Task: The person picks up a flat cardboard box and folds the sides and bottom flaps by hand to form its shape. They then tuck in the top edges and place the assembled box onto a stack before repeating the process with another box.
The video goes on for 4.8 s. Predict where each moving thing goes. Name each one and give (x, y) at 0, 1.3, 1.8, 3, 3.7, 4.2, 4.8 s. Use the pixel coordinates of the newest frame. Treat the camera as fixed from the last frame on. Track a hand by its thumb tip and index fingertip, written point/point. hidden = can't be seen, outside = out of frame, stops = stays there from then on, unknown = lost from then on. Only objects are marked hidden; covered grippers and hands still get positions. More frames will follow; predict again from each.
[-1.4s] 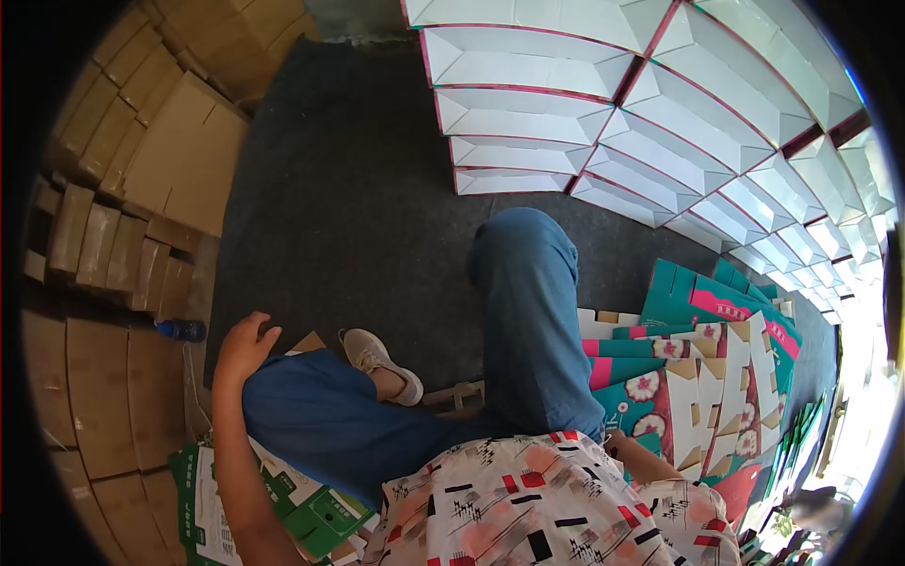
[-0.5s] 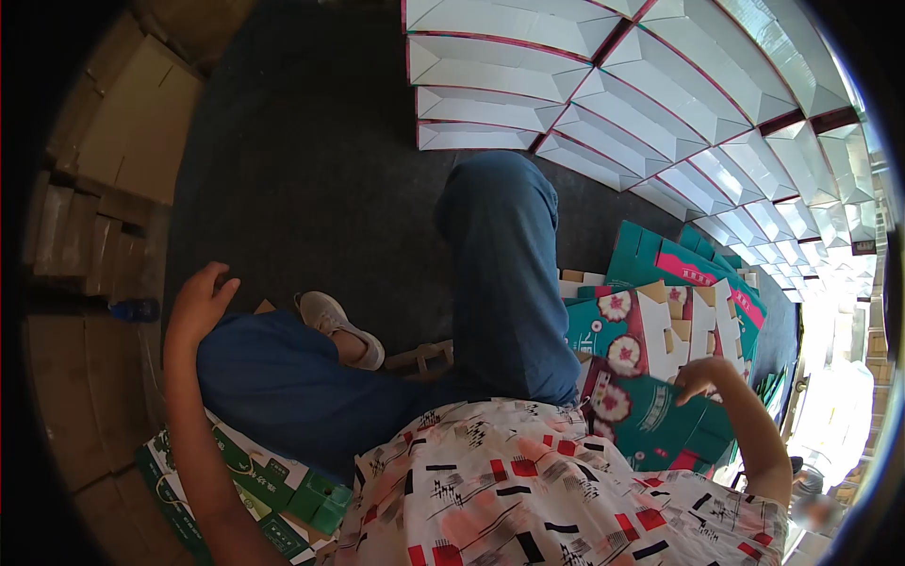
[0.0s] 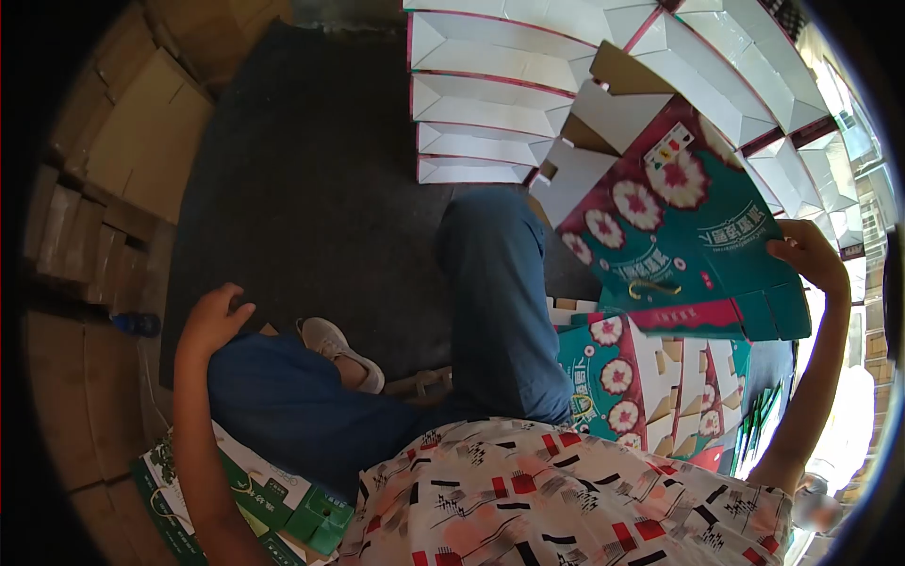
teal and pink gift box: (667, 219) (270, 224) (216, 274) (346, 223) stops
flat green and white radish box: (276, 502) (276, 502) (276, 502) (281, 443) (246, 564) (263, 536) (328, 528)
stack of flat green radish boxes: (170, 502) (170, 502) (170, 502) (170, 502) (170, 502) (170, 502) (132, 443)
left hand: (250, 308)/(239, 293) (196, 245)/(212, 235) (191, 274)/(203, 260) (250, 489)/(255, 503) outside (258, 554)/(239, 564) (197, 429)/(174, 427)
right hand: (772, 248)/(765, 242) (330, 211)/(328, 190) (269, 361)/(254, 240) (377, 201)/(378, 198) (384, 193)/(383, 188) (387, 194)/(389, 188) (387, 197)/(391, 194)

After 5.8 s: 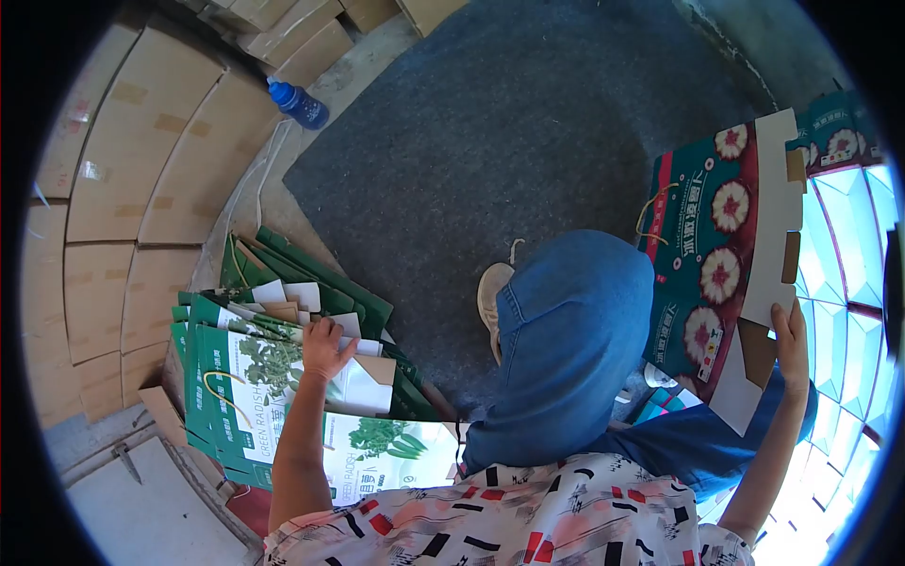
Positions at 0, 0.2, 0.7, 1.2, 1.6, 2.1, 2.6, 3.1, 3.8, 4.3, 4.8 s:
teal and pink gift box: (724, 262) (722, 265) (753, 282) (758, 288) (751, 258) (757, 276) (753, 258) (733, 228) (740, 254) (734, 247) (732, 253)
stack of flat green radish boxes: (276, 375) (270, 388) (270, 409) stops
left hand: (357, 342)/(341, 334) (360, 367)/(346, 359) (387, 347)/(381, 320) (771, 257)/(746, 210) (755, 225)/(741, 177) (720, 250)/(739, 207) (708, 287)/(735, 226) (701, 262)/(712, 199) (716, 310)/(708, 246) (705, 328)/(714, 262) (714, 361)/(717, 320)
right hand: (778, 305)/(772, 293) (778, 306)/(772, 295) (783, 313)/(780, 301) (777, 320)/(776, 308) (782, 265)/(762, 264) (805, 278)/(793, 272) (797, 241)/(792, 237) (772, 351)/(782, 328) (715, 309)/(731, 286) (764, 169)/(770, 156) (753, 207)/(769, 187)

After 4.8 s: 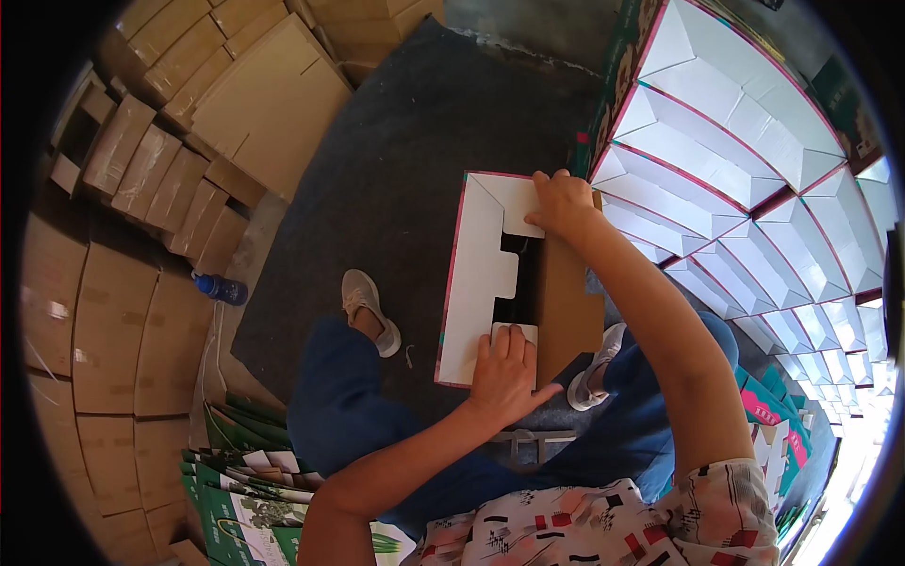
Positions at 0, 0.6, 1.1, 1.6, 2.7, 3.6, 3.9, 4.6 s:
teal and pink gift box: (516, 280) (490, 261) (489, 258) (483, 249) (484, 259) (470, 251) (506, 288) (528, 330)
left hand: (546, 384)/(524, 347) (461, 321)/(440, 298) (456, 294)/(409, 255) (474, 311)/(453, 274) (356, 275)/(382, 284) (330, 295)/(359, 286) (400, 309)/(409, 316) (439, 315)/(418, 316)
right hand: (534, 220)/(547, 188) (583, 225)/(601, 249) (562, 249)/(555, 199) (549, 270)/(537, 236) (578, 183)/(579, 192) (610, 215)/(581, 232) (604, 262)/(588, 270) (592, 316)/(601, 314)

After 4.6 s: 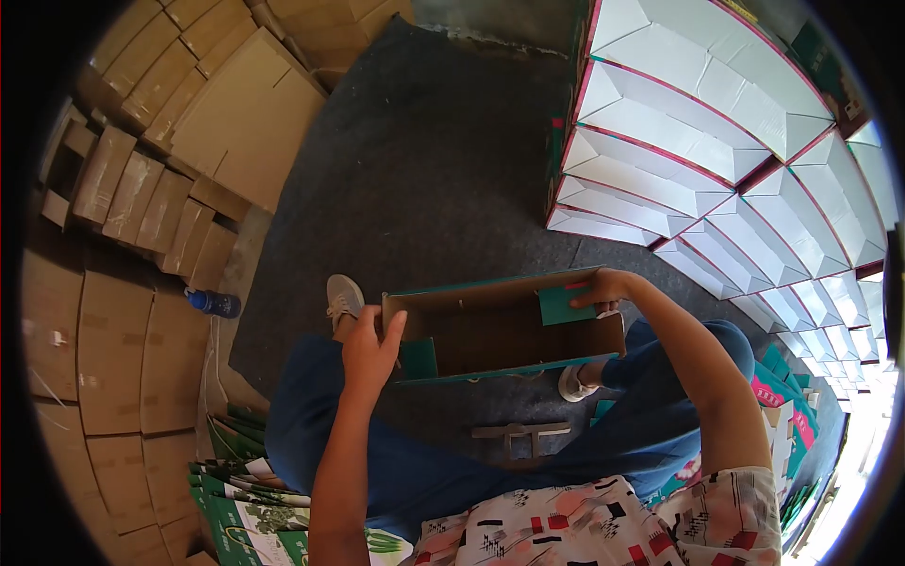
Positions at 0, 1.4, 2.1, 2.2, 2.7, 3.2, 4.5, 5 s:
left hand: (406, 317)/(388, 318) (449, 315)/(434, 324) (440, 345)/(417, 346) (441, 352)/(418, 345) (396, 353)/(394, 340) (408, 344)/(401, 340) (431, 346)/(406, 319) (430, 346)/(407, 322)
right hand: (571, 306)/(583, 303) (570, 301)/(578, 285) (564, 314)/(559, 275) (555, 328)/(550, 283) (543, 334)/(533, 279) (543, 319)/(536, 288) (591, 332)/(604, 317) (570, 366)/(578, 329)

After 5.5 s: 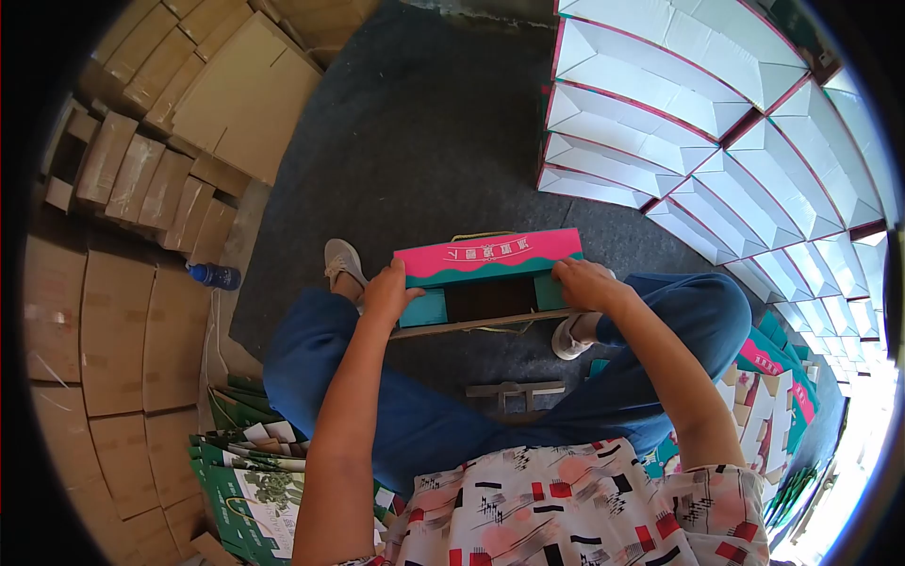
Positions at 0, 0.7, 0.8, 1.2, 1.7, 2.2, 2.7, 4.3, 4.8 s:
teal and pink gift box: (488, 280) (492, 274) (489, 269) (480, 263) (481, 276) (418, 130) hidden (696, 43) (696, 43)
teal and pink gift box: (667, 453) (667, 453) (667, 453) (667, 453) (667, 453) (667, 453) (667, 453) hidden (675, 432)
left hand: (420, 293)/(398, 271) (429, 329)/(418, 304) (425, 313)/(413, 299) (399, 276)/(394, 287) (434, 320)/(427, 328) (338, 266)/(349, 246) unknown
right hand: (566, 288)/(560, 278) (574, 308)/(574, 285) (569, 287)/(568, 269) (568, 230)/(568, 219) (544, 274)/(540, 284) (530, 201)/(538, 94) unknown

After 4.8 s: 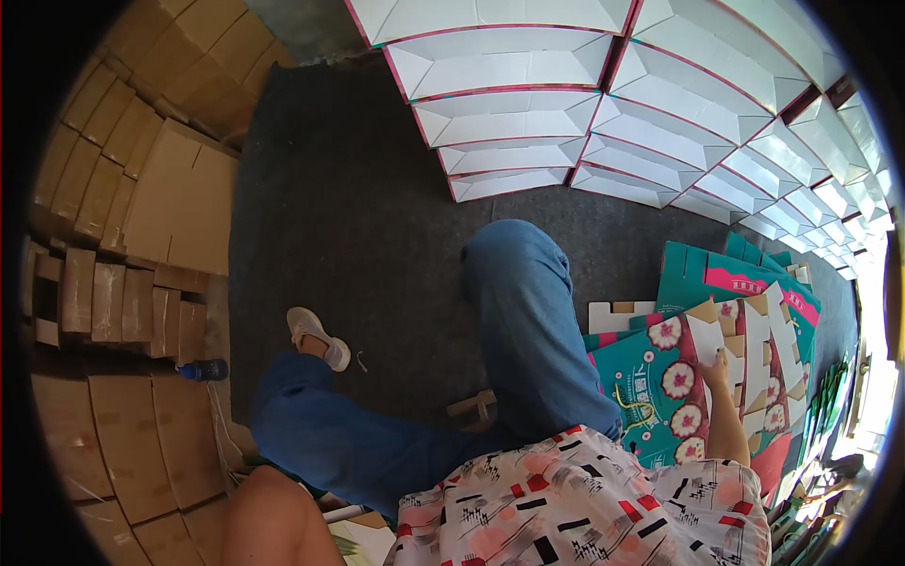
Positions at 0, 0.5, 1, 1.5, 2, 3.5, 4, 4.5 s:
teal and pink gift box: (665, 389) (668, 386) (658, 395) (666, 371) (704, 322) (283, 300) (318, 266) (319, 261)
right hand: (698, 364)/(719, 353) (706, 359)/(725, 345) (703, 373)/(707, 376) (713, 326)/(717, 323) (771, 294)/(774, 291) (305, 196)/(329, 186) (338, 220)/(359, 228) (362, 235)/(369, 229)

